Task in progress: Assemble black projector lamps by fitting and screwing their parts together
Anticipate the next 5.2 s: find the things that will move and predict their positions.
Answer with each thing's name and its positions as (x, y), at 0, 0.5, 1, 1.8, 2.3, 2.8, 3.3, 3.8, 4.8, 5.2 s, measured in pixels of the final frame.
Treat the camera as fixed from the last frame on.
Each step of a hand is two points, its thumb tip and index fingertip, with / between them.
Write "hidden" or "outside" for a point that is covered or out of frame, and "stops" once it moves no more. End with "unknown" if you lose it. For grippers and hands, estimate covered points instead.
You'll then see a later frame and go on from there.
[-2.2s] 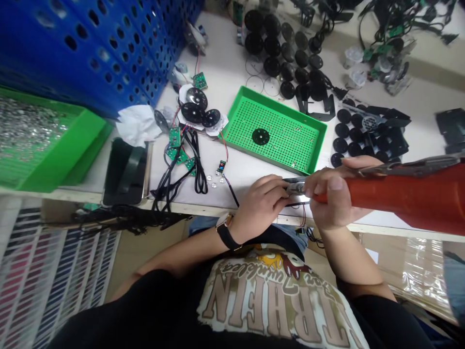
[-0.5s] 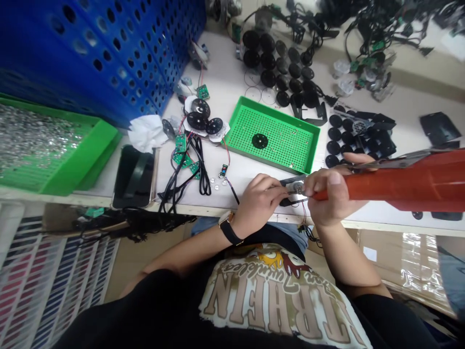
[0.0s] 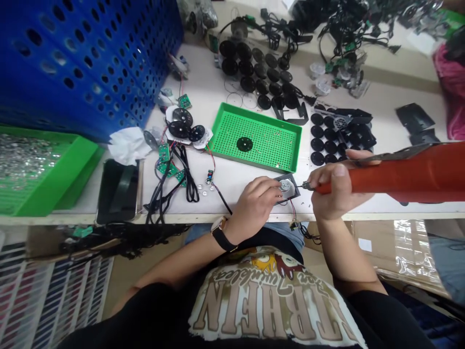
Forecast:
orange electric screwdriver: (400, 176) (399, 170) (430, 115) (405, 162) outside (439, 200) (428, 204) (438, 191) (366, 169) (438, 195)
left hand: (280, 197)/(283, 197) (282, 201)/(291, 197) (283, 202)/(288, 201) (282, 203)/(289, 200) (277, 193)/(275, 195) (279, 193)/(274, 194) (278, 191)/(271, 193) (278, 199)/(284, 200) (280, 207)/(294, 204) (275, 204)/(283, 204)
right hand: (339, 165)/(351, 159) (321, 166)/(330, 163) (453, 137)/(388, 91) (346, 181)/(335, 157) (426, 198)/(384, 162) (446, 196)/(388, 166) (435, 206)/(383, 166) (394, 180)/(376, 161) (297, 176)/(303, 164) (386, 189)/(362, 165)

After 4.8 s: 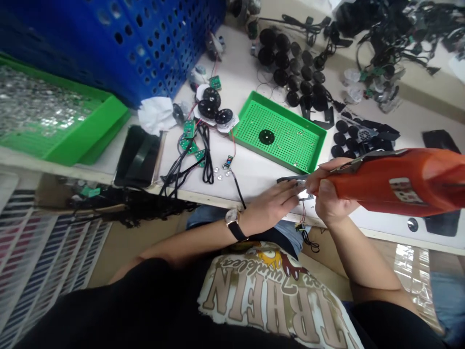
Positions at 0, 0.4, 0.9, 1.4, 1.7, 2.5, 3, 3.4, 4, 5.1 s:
orange electric screwdriver: (396, 182) outside outside outside outside (404, 184) (325, 176) outside (415, 223) (431, 179)
left hand: (292, 205)/(307, 206) (289, 201)/(298, 203) (289, 211)/(291, 211) (288, 209)/(291, 210) (286, 206)/(285, 208) (287, 214)/(291, 211) (286, 213)/(291, 211) (279, 209)/(286, 212) (286, 205)/(289, 206) (286, 213)/(287, 213)
right hand: (318, 177)/(325, 167) (431, 203)/(403, 176) (434, 265)/(419, 221) (431, 263)/(421, 222) (435, 248)/(425, 211) (329, 183)/(327, 171) (277, 187)/(292, 178) (390, 199)/(372, 174) (391, 223)/(355, 184) (344, 175)/(341, 169)

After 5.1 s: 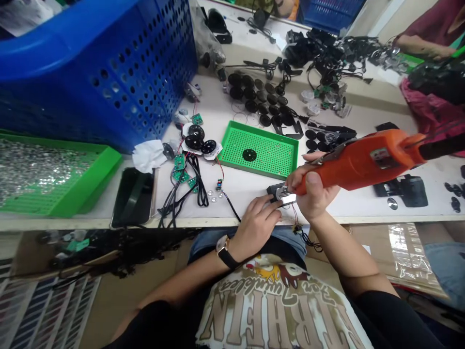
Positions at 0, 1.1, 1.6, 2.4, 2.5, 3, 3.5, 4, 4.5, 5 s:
orange electric screwdriver: (360, 163) (386, 164) (371, 164) (422, 197) (413, 214) (406, 208) (372, 159) (361, 160) (341, 156) hidden
left hand: (280, 217)/(281, 217) (285, 213)/(287, 212) (284, 213)/(288, 212) (285, 215)/(287, 217) (287, 216)/(286, 218) (288, 212)/(283, 209) (282, 196)/(280, 192) (286, 199)/(281, 184) (284, 197)/(282, 186) (286, 195)/(284, 189)
right hand: (307, 173)/(307, 169) (333, 169)/(331, 160) (324, 170)/(320, 162) (383, 196)/(364, 175) (379, 219)/(364, 196) (359, 210)/(343, 189) (315, 173)/(311, 170) (312, 172)/(308, 167) (292, 174)/(290, 163) unknown

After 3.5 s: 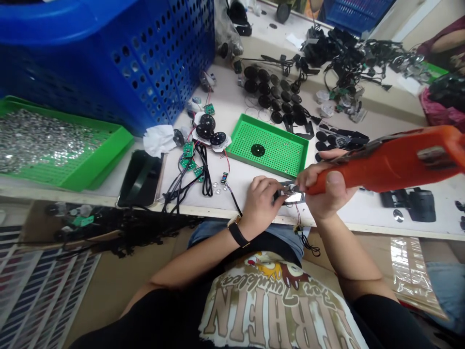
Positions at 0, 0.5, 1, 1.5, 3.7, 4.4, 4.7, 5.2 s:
orange electric screwdriver: (392, 162) (380, 162) (357, 158) hidden (392, 190) (362, 170) (347, 160) (426, 169)
white LED lens module with wired circuit board: (292, 193) (292, 194) (289, 192) (288, 193) (288, 229) (304, 208) (296, 189) (292, 189)
left hand: (287, 194)/(286, 190) (290, 198)/(287, 183) (288, 196)/(288, 184) (290, 194)/(289, 188) (281, 229)/(276, 220) (288, 225)/(298, 230) (303, 204)/(298, 183) (298, 204)/(298, 179)
right hand: (328, 172)/(323, 169) (325, 171)/(320, 166) (302, 171)/(301, 161) unknown

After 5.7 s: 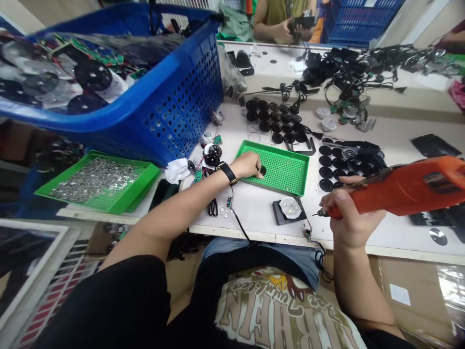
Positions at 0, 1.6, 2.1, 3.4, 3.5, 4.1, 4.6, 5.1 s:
orange electric screwdriver: (403, 189) (342, 172) hidden (377, 182) (375, 183) (354, 187) (345, 186) (351, 188)
black perforated disc: (261, 170) (310, 191) (301, 202) (291, 203) (291, 203) (293, 203) (288, 205) (287, 204)
left hand: (261, 178)/(259, 166) (308, 203)/(305, 184) (304, 214)/(295, 186) (298, 215)/(295, 195) (299, 215)/(296, 195) (303, 209)/(301, 193) (300, 214)/(296, 196) (300, 215)/(295, 196)
right hand: (335, 189)/(344, 181) (301, 190)/(310, 179) unknown

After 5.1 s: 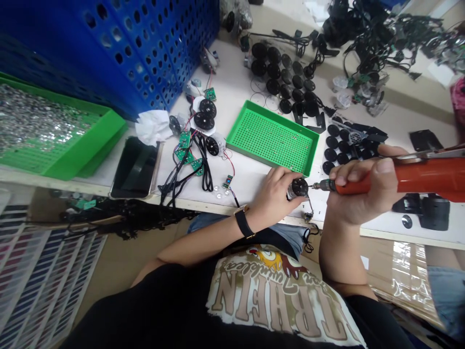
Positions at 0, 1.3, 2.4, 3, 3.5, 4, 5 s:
orange electric screwdriver: (407, 177) (388, 173) (415, 176) (439, 163) (446, 121) (414, 105) (414, 105)
white LED lens module with wired circuit board: (295, 192) (303, 190) (293, 193) (293, 193) (294, 192) (319, 198) (346, 256)
black perforated disc: (299, 186) hidden (298, 187) (297, 188) (297, 188) (307, 199) (344, 239)
left hand: (305, 198)/(304, 177) (310, 194)/(304, 182) (303, 199)/(304, 181) (303, 199)/(305, 181) (296, 201)/(302, 177) (321, 208)/(319, 186) (344, 271)/(341, 213)
right hand: (382, 160)/(385, 155) (385, 160)/(385, 147) (370, 160)/(377, 157) (358, 156)/(361, 154) (377, 137)/(384, 128) (334, 212)/(333, 204) (351, 256)/(371, 256)

